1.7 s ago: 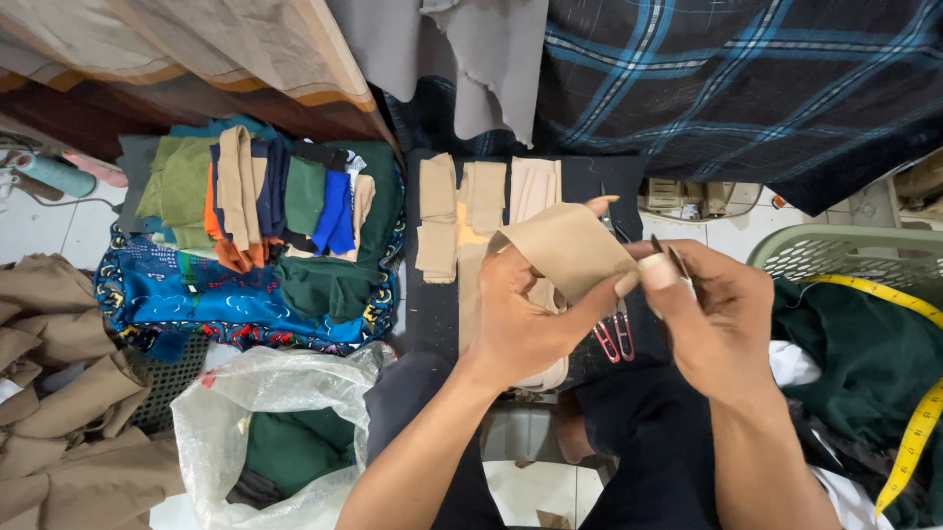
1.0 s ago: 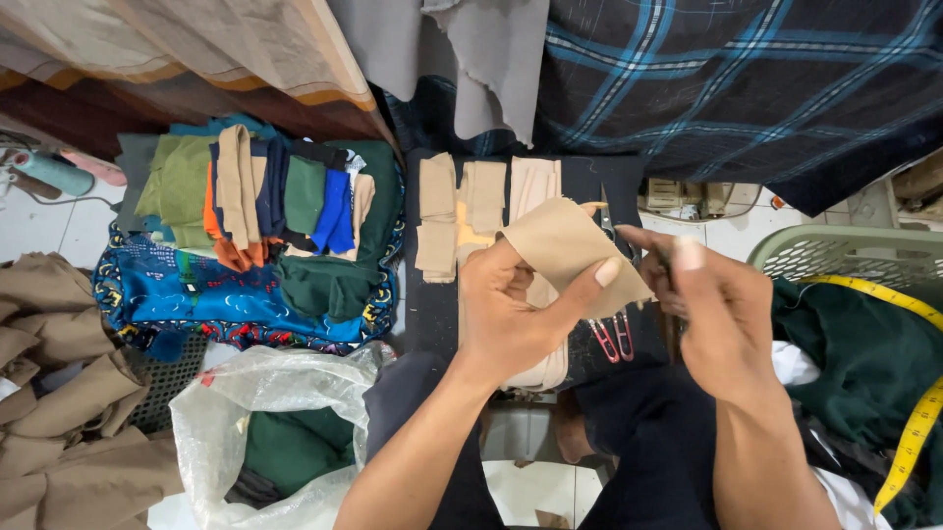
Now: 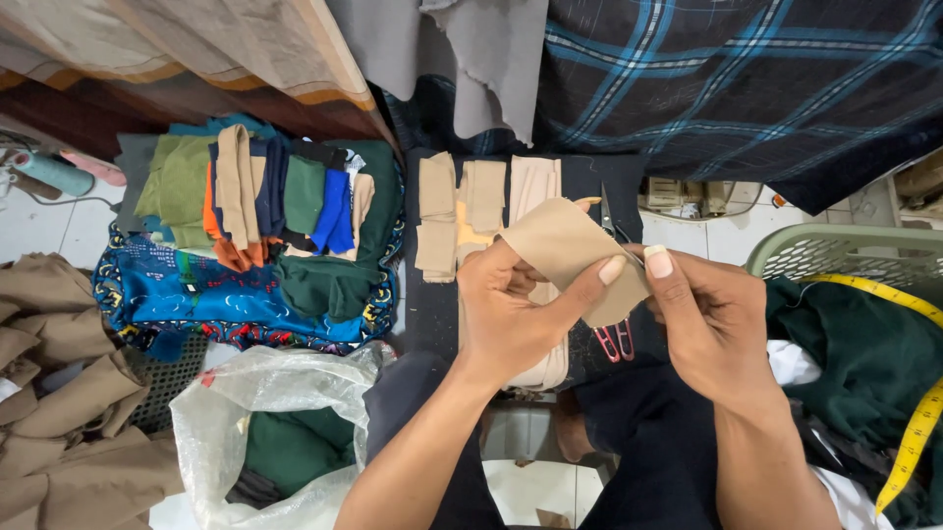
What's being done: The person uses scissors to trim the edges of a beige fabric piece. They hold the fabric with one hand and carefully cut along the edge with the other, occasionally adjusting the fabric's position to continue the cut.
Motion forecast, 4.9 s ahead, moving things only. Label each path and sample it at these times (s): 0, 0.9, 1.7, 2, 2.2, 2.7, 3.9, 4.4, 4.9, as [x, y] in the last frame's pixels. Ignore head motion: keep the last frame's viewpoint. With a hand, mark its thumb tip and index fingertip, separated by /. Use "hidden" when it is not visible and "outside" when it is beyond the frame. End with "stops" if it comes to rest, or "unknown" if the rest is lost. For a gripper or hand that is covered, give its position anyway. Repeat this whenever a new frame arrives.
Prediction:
black thread snips: [642, 266] [638, 264] [635, 260] [636, 260] [635, 260] [641, 259] [638, 258] [690, 278] [663, 273]
left hand: [610, 270]/[591, 216] [613, 272]/[591, 212] [614, 269]/[591, 211] [615, 269]/[593, 214] [616, 271]/[593, 214] [624, 275]/[605, 219] [623, 275]/[605, 220] [615, 276]/[612, 247] [603, 269]/[594, 240]
right hand: [659, 258]/[616, 262] [652, 256]/[620, 274] [652, 255]/[634, 300] [650, 254]/[687, 319] [649, 255]/[683, 319] [657, 253]/[682, 321] [655, 252]/[688, 322] [639, 260]/[638, 276] [692, 260]/[630, 233]

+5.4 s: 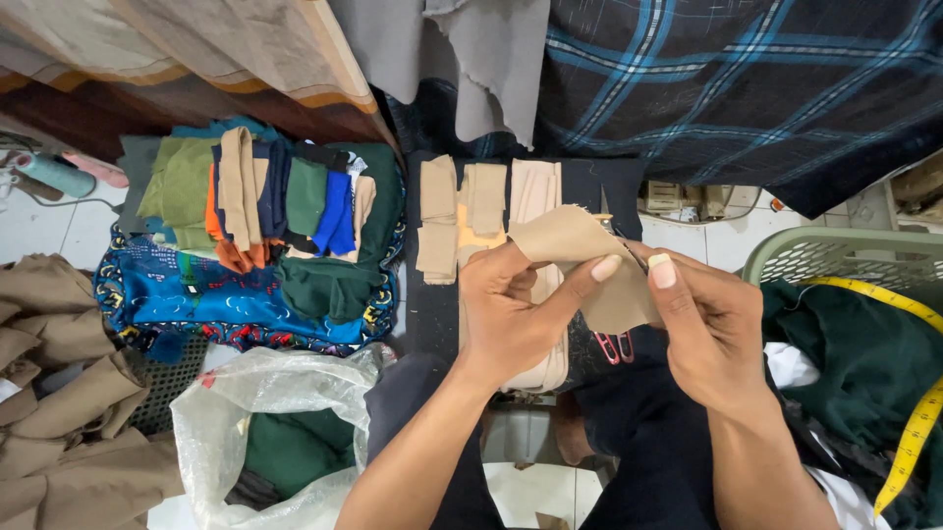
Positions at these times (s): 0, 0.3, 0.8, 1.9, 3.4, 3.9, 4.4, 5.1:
beige fabric strip: [588, 249] [590, 249] [592, 250] [597, 250] [606, 256] [609, 256] [593, 249] [603, 255]
black thread snips: [645, 268] [644, 265] [642, 263] [642, 261] [646, 260] [650, 259] [680, 286] [646, 268]
left hand: [608, 268]/[599, 244] [611, 269]/[604, 245] [610, 271]/[598, 242] [615, 272]/[603, 247] [624, 279]/[616, 247] [626, 281]/[616, 243] [600, 262]/[592, 235] [611, 273]/[606, 246]
right hand: [662, 264]/[686, 329] [658, 265]/[638, 308] [657, 262]/[653, 314] [657, 259]/[673, 322] [663, 260]/[697, 327] [667, 258]/[702, 325] [629, 271]/[635, 293] [663, 263]/[610, 265]

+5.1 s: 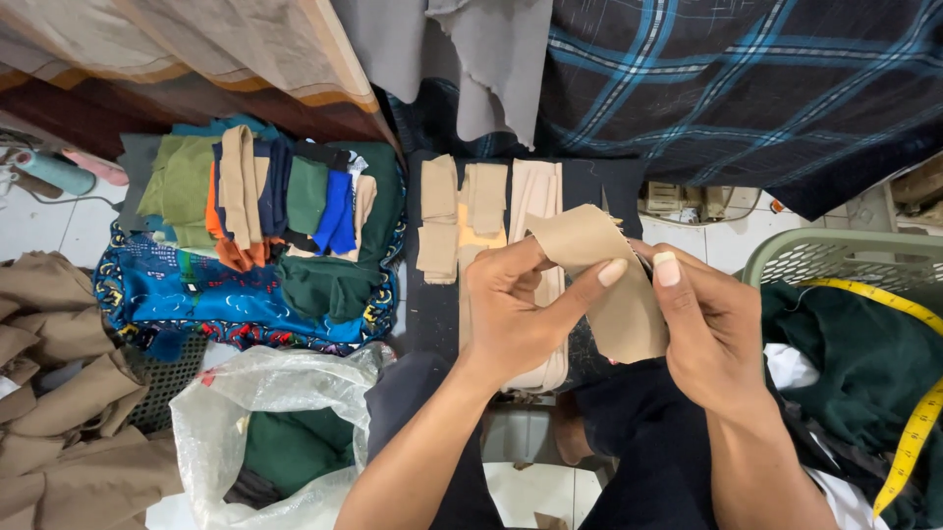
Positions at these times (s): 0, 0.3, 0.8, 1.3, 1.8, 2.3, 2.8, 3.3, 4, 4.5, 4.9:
beige fabric strip: [606, 255] [607, 255] [607, 254] [608, 253] [608, 252] [608, 252] [612, 255] [613, 254] [611, 249] [590, 243] [591, 243]
black thread snips: [648, 268] [648, 268] [647, 263] [646, 259] [644, 256] [647, 258] [649, 256] [648, 254] [655, 269] [670, 284] [664, 275]
left hand: [614, 273]/[609, 245] [615, 270]/[607, 236] [618, 268]/[610, 240] [617, 269]/[605, 237] [616, 270]/[603, 239] [617, 272]/[604, 251] [622, 272]/[614, 242] [624, 271]/[617, 237] [619, 267]/[606, 239] [598, 257]/[591, 241] [600, 263]/[590, 229]
right hand: [666, 263]/[612, 265] [664, 261]/[616, 278] [660, 258]/[616, 292] [661, 256]/[664, 322] [659, 256]/[668, 320] [665, 255]/[667, 323] [666, 256]/[659, 312] [664, 253]/[674, 316] [676, 261]/[645, 308] [621, 270]/[649, 311] [687, 280]/[626, 241]

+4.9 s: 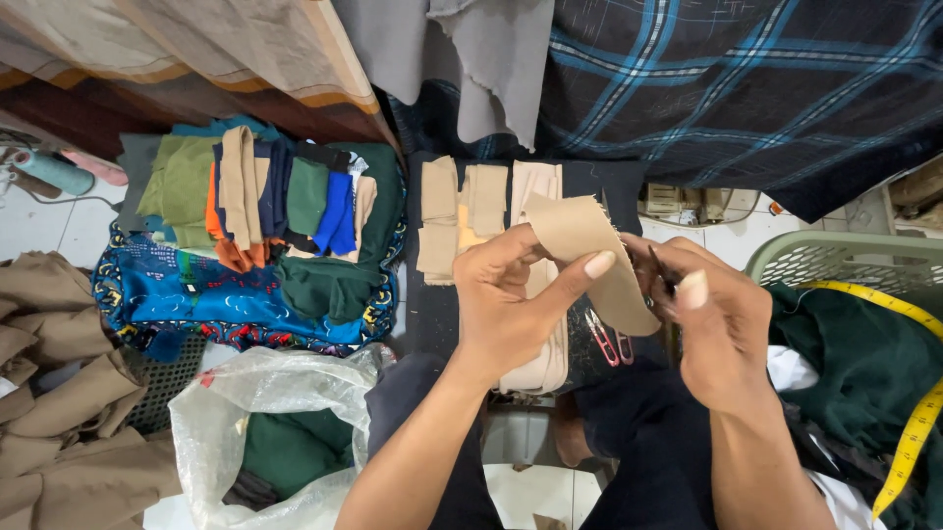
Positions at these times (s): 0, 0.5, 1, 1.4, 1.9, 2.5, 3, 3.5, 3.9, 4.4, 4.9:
beige fabric strip: [594, 244] [607, 250] [612, 253] [613, 255] [615, 255] [619, 258] [623, 259] [619, 257] [612, 279] [601, 250] [604, 247]
black thread snips: [666, 277] [647, 274] [647, 268] [648, 266] [650, 267] [653, 262] [654, 262] [661, 272] [675, 285] [646, 272] [644, 266]
left hand: [602, 265]/[592, 231] [614, 269]/[604, 237] [619, 269]/[610, 240] [621, 272]/[608, 241] [622, 272]/[610, 244] [627, 274]/[617, 241] [629, 277]/[618, 245] [624, 274]/[616, 237] [610, 264]/[604, 247] [609, 268]/[600, 239] [615, 263]/[608, 243]
right hand: [690, 282]/[628, 243] [664, 266]/[671, 325] [663, 265]/[660, 324] [660, 265]/[672, 327] [667, 265]/[674, 328] [669, 262]/[668, 326] [669, 260]/[675, 326] [686, 264]/[658, 312] [636, 268]/[640, 293] [665, 264]/[638, 310] [664, 260]/[665, 320]

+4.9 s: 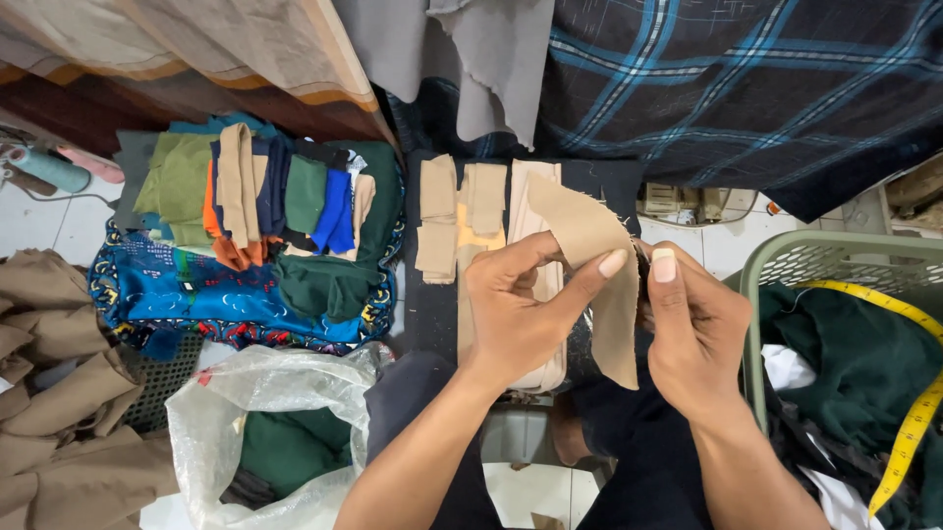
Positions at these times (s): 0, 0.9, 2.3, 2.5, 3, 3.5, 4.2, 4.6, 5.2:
beige fabric strip: [604, 246] [609, 247] [605, 289] [598, 280] [592, 242] [597, 241] [586, 228] stops
black thread snips: [644, 265] [642, 259] [668, 281] [665, 287] [635, 266] stops
left hand: [615, 262]/[608, 242] [613, 257]/[600, 268] [602, 253]/[588, 269] [595, 248]/[586, 255] [600, 250]/[592, 236] [599, 251]/[589, 234] [597, 255]/[577, 226] [602, 255]/[589, 225] [608, 255]/[596, 227]
right hand: [664, 259]/[664, 319] [658, 260]/[657, 325] [624, 265]/[620, 271] [614, 272]/[621, 282] [649, 264]/[645, 319] [648, 263]/[641, 322] [654, 255]/[643, 315] [648, 261]/[618, 290] [648, 260]/[637, 314]

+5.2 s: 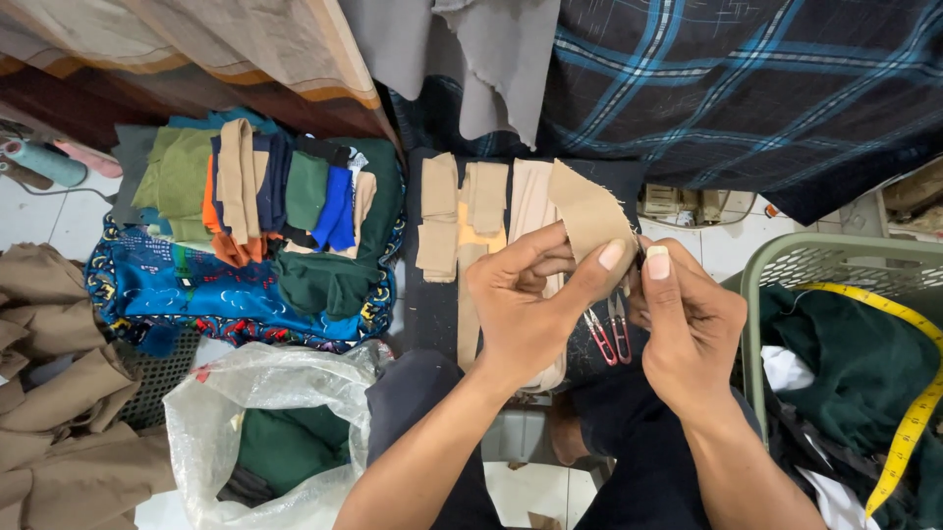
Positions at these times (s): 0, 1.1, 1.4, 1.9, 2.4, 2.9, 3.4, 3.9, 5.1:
beige fabric strip: [597, 230] [602, 231] [603, 230] [601, 231] [612, 230] [620, 230] [624, 231] [627, 229] [602, 244]
black thread snips: [641, 261] [645, 260] [647, 260] [669, 253] [657, 263] [662, 262] [663, 258] [665, 257] [675, 271]
left hand: [616, 254]/[603, 226] [616, 261]/[599, 224] [620, 263]/[603, 228] [615, 260]/[602, 222] [626, 265]/[619, 233] [632, 269]/[625, 230] [636, 272]/[627, 229] [641, 275]/[628, 227] [611, 252]/[602, 229]
right hand: [655, 260]/[643, 313] [660, 260]/[642, 316] [661, 259]/[648, 319] [689, 252]/[637, 231] [671, 262]/[631, 291] [677, 260]/[646, 306] [678, 263]/[654, 318] [679, 261]/[654, 317] [705, 245]/[636, 222]

